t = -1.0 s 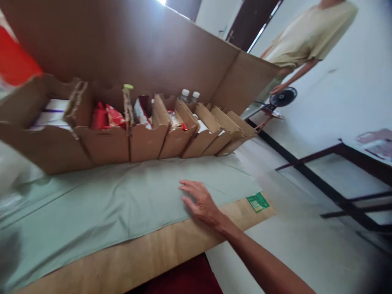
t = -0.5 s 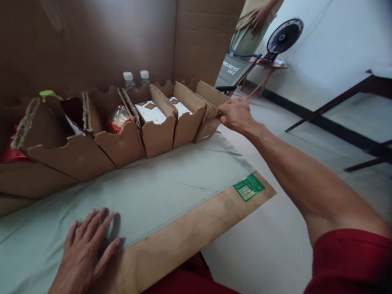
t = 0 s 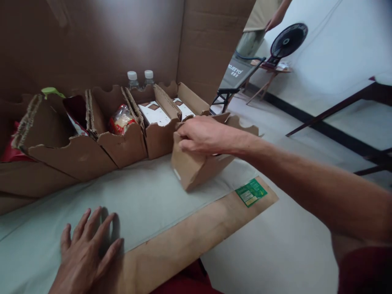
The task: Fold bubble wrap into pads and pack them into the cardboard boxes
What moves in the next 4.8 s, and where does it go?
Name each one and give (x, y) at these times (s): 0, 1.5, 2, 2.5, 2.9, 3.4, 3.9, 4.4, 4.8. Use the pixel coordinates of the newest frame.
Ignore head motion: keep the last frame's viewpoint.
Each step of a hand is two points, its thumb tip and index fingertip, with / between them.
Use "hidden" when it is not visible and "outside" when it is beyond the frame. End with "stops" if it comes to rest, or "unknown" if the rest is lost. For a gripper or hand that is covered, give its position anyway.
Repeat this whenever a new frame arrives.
cardboard box with red and pink snack packets: (207, 157) (178, 141) stops
clear bubble wrap sheet: hidden outside outside outside (75, 284) (107, 249) (133, 237) (148, 223) (154, 208)
left hand: (114, 238)/(115, 214) (100, 283)/(110, 258) outside outside (68, 275)/(91, 242) (103, 253)/(110, 236) (107, 252)/(113, 234) (108, 241)/(114, 227) (117, 223)/(114, 202)

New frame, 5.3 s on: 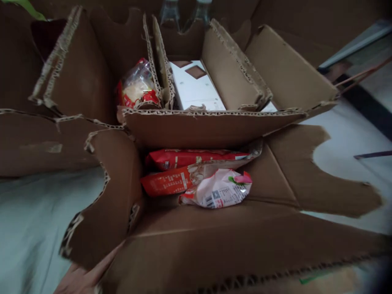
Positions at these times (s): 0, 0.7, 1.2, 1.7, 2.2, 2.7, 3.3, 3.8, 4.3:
clear bubble wrap sheet: (147, 269) (140, 285) (117, 272) (93, 277) (85, 283) outside (82, 286) outside hidden
left hand: (114, 280)/(130, 257) (71, 288)/(76, 276) outside outside/(61, 287) outside outside outside outside unknown

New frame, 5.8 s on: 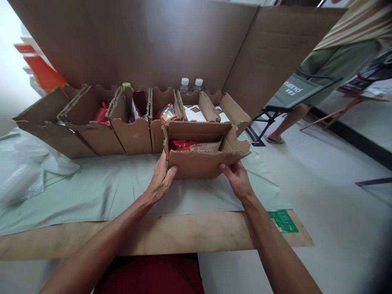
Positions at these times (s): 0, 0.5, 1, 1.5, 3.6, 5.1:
cardboard box with red and pink snack packets: (202, 153) (228, 135) (236, 106) (180, 110) hidden (246, 124)
cardboard box with a white carton: (228, 113) (228, 113) (228, 113) (228, 113) (228, 113) (262, 193)
left hand: (176, 166)/(172, 148) (163, 153)/(164, 123) (150, 129)/(153, 103) (123, 130)/(128, 111) (172, 192)/(177, 185) (212, 192)/(207, 165)
right hand: (219, 163)/(220, 155) (250, 159)/(252, 148) (262, 125)/(255, 114) (230, 124)/(217, 119) unknown

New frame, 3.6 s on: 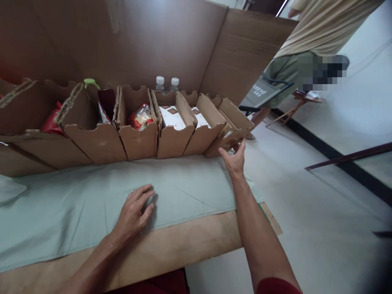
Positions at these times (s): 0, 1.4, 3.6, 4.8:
cardboard box with a white carton: (204, 127) (238, 195) (151, 154) (151, 154)
left hand: (151, 203)/(155, 194) (191, 200)/(186, 170) outside outside

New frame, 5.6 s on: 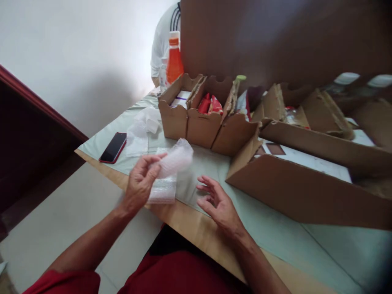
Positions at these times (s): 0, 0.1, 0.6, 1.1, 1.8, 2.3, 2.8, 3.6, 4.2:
clear bubble wrap sheet: (163, 186) (163, 186) (172, 169) (159, 170) (154, 158) stops
clear bubble wrap sheet: (174, 159) (196, 183) (305, 250) (309, 256) (294, 273) (257, 227) (245, 221) (226, 227) (216, 209)
left hand: (160, 163)/(159, 161) (183, 179)/(180, 177) (180, 187)/(176, 176) (153, 161)/(153, 152) (241, 248)/(248, 246) (209, 225)/(221, 220) (213, 218)/(224, 209) (195, 171)/(196, 164) (191, 253)/(214, 231)
right hand: (198, 197)/(199, 179) (202, 206)/(204, 181) (315, 255)/(309, 236) (322, 265)/(316, 250) outside/(327, 293) outside (267, 242)/(257, 224) (282, 286)/(276, 256) (253, 247)/(227, 241)

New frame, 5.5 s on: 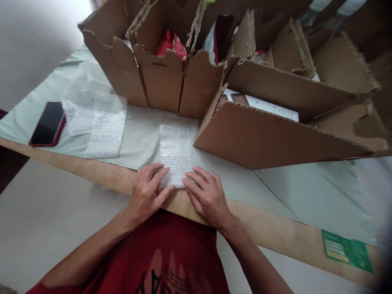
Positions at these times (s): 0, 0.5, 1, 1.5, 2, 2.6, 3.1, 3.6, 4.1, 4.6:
cardboard box with a white carton: (279, 121) (279, 121) (279, 121) (279, 121) (279, 121) (279, 121) (279, 121) (274, 128) (317, 119) (278, 101)
clear bubble wrap sheet: (176, 158) (177, 162) (176, 167) (174, 188) (186, 191) (376, 128) (309, 131) (322, 127) outside (378, 97)
left hand: (169, 183)/(170, 170) (167, 181)/(170, 169) (167, 173)/(168, 161) (173, 191)/(175, 180) (182, 185)/(178, 181) (198, 170)/(201, 170) (199, 172)/(204, 174) (224, 145)/(222, 115) (229, 163)/(223, 121) (220, 160)/(211, 115)
right hand: (190, 187)/(183, 183) (188, 188)/(182, 180) (185, 187)/(180, 176) (191, 192)/(185, 187) (193, 213)/(200, 184) outside (328, 122)/(311, 125) (295, 162)/(294, 150) (355, 175)/(350, 154) (350, 178)/(337, 153)

